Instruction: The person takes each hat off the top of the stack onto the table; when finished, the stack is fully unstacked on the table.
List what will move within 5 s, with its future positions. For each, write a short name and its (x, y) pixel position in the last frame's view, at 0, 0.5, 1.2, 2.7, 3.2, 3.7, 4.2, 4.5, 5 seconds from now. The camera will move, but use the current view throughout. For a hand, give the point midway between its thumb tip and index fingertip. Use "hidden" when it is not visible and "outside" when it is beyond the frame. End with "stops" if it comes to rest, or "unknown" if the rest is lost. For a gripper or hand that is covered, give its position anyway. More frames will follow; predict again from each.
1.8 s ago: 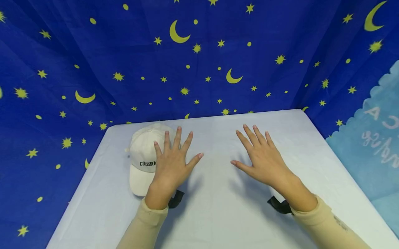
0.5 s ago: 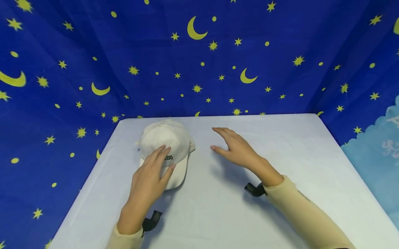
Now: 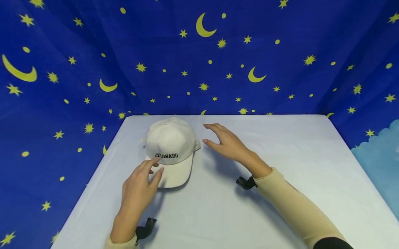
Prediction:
white COLORADO baseball cap: (170, 150) (170, 150) (166, 150) (165, 148) (167, 143) (175, 140) (183, 139) (191, 139) (205, 138)
left hand: (159, 164) (149, 168) (148, 174) (145, 175) (147, 175) (156, 174) (166, 175) (172, 175) (183, 173)
right hand: (202, 133) (192, 130) (188, 132) (189, 128) (192, 120) (201, 114) (210, 112) (218, 112) (233, 111)

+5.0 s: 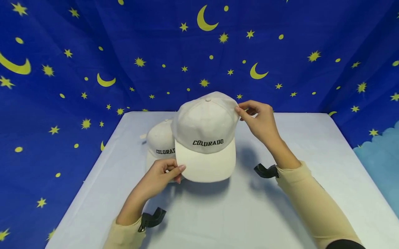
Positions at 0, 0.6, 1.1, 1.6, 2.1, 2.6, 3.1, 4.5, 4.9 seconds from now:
white COLORADO baseball cap: (206, 136) (220, 138) (233, 137) (246, 138) (258, 140) (272, 139) (284, 143) (311, 151) (318, 152)
left hand: (182, 171) (192, 173) (204, 171) (216, 172) (228, 172) (241, 171) (255, 174) (285, 178) (291, 178)
right hand: (234, 108) (248, 111) (265, 111) (277, 113) (290, 115) (306, 115) (318, 119) (347, 132) (354, 134)

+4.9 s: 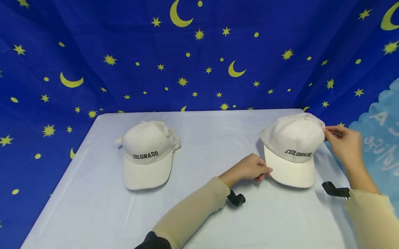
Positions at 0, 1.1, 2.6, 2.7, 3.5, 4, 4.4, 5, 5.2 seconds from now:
white COLORADO baseball cap: (294, 148) (303, 152) (297, 152) (297, 153) (295, 159) stops
left hand: (270, 174) (279, 176) (274, 176) (274, 176) (276, 176) (270, 168) (261, 157) (241, 150) (229, 148)
right hand: (324, 128) (329, 135) (323, 138) (323, 138) (324, 127) (309, 119) (290, 118) (268, 123) (265, 124)

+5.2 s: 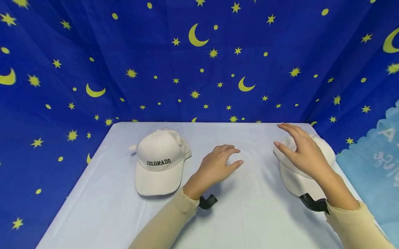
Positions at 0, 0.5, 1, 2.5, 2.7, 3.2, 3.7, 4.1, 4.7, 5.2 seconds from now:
left hand: (240, 157) (221, 154) (211, 154) (173, 168) (167, 170) (158, 174) (151, 176) (146, 179) (139, 182) (140, 188)
right hand: (275, 134) (263, 135) (252, 131) (211, 138) (207, 139) (199, 135) (188, 135) (184, 133) (181, 134) (177, 139)

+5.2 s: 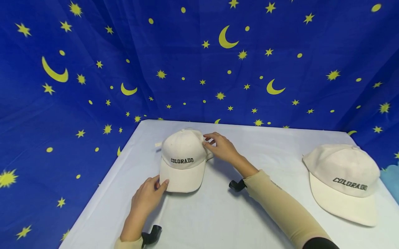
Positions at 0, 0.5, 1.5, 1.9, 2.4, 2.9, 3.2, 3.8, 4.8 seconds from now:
white COLORADO baseball cap: (183, 159) (183, 159) (183, 159) (183, 157) (183, 154) (185, 151) (189, 150) (197, 149) (215, 149)
left hand: (163, 184) (163, 184) (162, 178) (161, 177) (160, 175) (161, 170) (164, 169) (170, 168) (188, 168)
right hand: (201, 140) (200, 140) (199, 140) (199, 138) (199, 135) (204, 131) (208, 129) (218, 128) (238, 129)

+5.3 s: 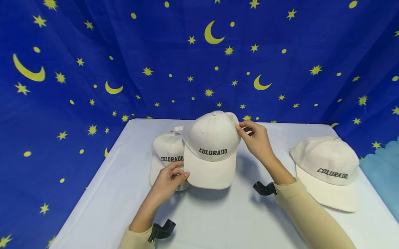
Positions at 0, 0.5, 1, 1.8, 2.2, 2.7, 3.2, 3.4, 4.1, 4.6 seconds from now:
white COLORADO baseball cap: (211, 148) (219, 149) (227, 149) (239, 151) (246, 153) (252, 154) (256, 155) (257, 155) (264, 159) (268, 160)
left hand: (186, 168) (194, 168) (203, 170) (215, 173) (220, 175) (225, 177) (231, 177) (232, 177) (240, 180) (245, 182)
right hand: (235, 126) (244, 127) (252, 127) (266, 128) (274, 132) (280, 132) (284, 133) (285, 133) (290, 137) (295, 139)

